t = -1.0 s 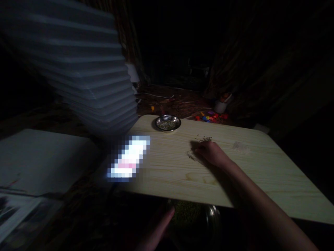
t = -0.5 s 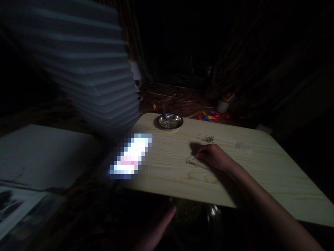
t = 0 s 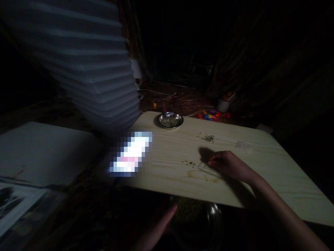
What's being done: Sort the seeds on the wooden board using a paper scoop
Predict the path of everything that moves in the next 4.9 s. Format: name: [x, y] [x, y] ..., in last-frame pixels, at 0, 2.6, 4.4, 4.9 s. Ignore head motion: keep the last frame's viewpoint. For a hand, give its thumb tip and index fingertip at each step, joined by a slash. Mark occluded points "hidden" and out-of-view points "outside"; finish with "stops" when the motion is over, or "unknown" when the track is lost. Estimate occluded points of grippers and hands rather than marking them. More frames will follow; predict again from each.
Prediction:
small paper scoop: [206, 167] [200, 169] [200, 173] [199, 169]
right hand: [210, 163]/[209, 166] [207, 166]/[206, 169] [207, 169]/[205, 171] [205, 164]/[203, 166]

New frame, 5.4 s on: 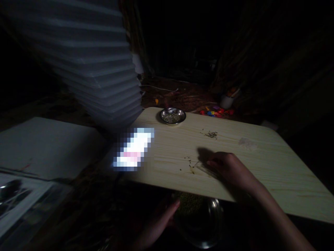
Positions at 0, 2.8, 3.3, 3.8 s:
small paper scoop: [202, 167] [185, 152] [191, 149] [199, 134]
right hand: [210, 163]/[208, 165] [192, 149]/[191, 152] [200, 148]/[200, 151] [199, 129]/[198, 130]

